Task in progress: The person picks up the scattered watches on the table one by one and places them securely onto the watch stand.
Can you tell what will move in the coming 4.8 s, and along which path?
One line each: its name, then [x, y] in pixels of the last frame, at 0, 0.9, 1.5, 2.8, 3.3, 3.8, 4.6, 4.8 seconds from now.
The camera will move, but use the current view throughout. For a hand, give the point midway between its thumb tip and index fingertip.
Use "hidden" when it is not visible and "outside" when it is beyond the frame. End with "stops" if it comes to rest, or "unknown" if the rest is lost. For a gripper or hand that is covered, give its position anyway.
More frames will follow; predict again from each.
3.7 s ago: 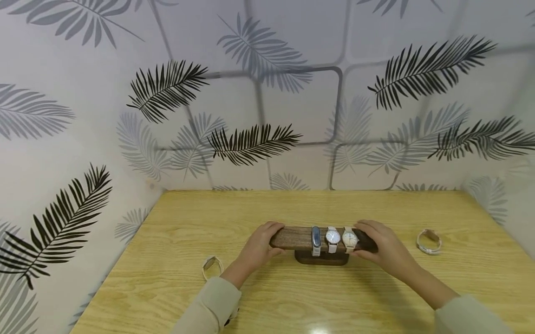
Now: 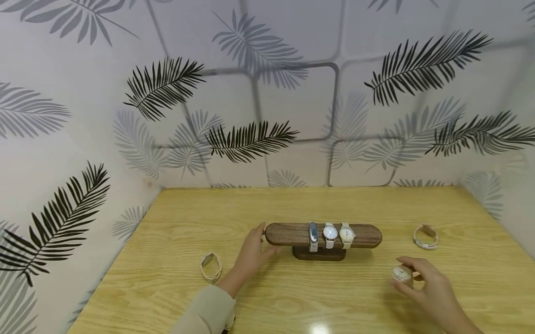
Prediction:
cream watch with gold-rimmed face: [403, 276] [340, 271] [329, 286] [280, 260] [261, 244] [261, 233] [266, 233] [268, 233]
left hand: [274, 230] [333, 272] [323, 269] [282, 254] [266, 238] [267, 228] [271, 228] [273, 228]
right hand: [386, 263] [328, 256] [328, 271] [349, 234] [347, 231] stops

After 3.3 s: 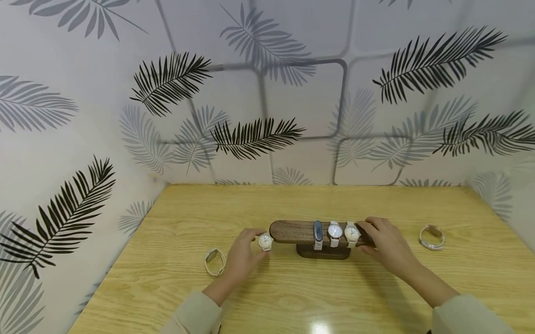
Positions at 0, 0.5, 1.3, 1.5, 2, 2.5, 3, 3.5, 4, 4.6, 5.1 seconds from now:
cream watch with gold-rimmed face: [265, 241] [266, 230] [270, 230] [273, 230] [277, 229] [278, 229] [280, 230] [280, 231] [283, 231] [292, 232] [301, 232]
left hand: [270, 236] [272, 225] [276, 226] [278, 225] [282, 225] [283, 225] [284, 226] [282, 226] [285, 228] [295, 228] [302, 228]

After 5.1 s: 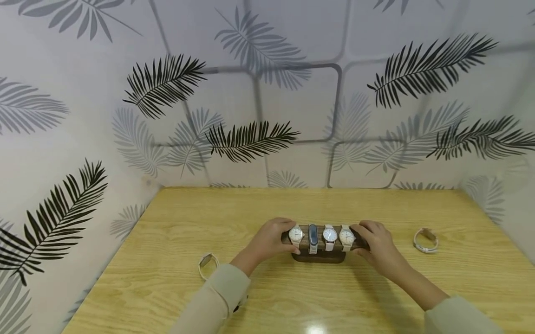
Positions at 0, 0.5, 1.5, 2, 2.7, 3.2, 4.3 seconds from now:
white watch with rose-gold rim: [426, 240] [426, 240] [425, 241] [426, 242] [402, 257] [394, 247] [374, 238]
left hand: [297, 231] [301, 232] [281, 230] stops
right hand: [345, 233] [347, 233] [425, 232] [424, 239] [401, 246] [391, 236] [372, 227]

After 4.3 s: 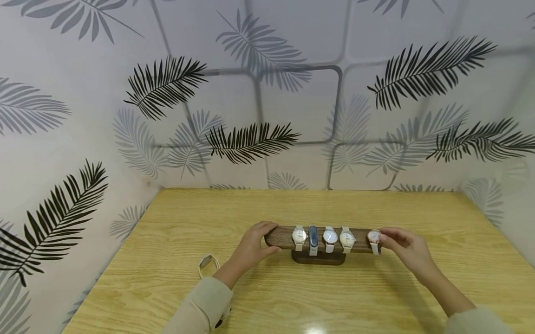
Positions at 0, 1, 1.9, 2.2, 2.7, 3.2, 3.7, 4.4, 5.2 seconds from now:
cream watch with gold-rimmed face: [209, 265] [209, 265] [209, 265] [209, 265] [209, 265] [209, 265] [209, 265] [209, 268] [264, 272]
left hand: [281, 231] [281, 231] [281, 231] [280, 230] [280, 230] [268, 226] [219, 238] [212, 256] [262, 256]
right hand: [372, 228] [366, 230] [359, 232] [359, 231] [358, 231] [364, 231] [368, 236] [369, 235] [324, 258]

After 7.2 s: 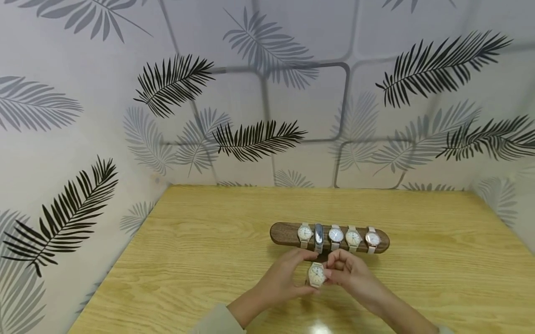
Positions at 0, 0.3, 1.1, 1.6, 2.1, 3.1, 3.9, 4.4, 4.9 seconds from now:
cream watch with gold-rimmed face: [316, 275] [316, 274] [268, 243] [268, 231] [273, 231] [278, 233] [280, 234] [281, 234] [285, 235]
left hand: [316, 264] [317, 266] [274, 238] [273, 227] [277, 226] [284, 231] [286, 231] stops
right hand: [322, 261] [322, 260] [364, 235] stops

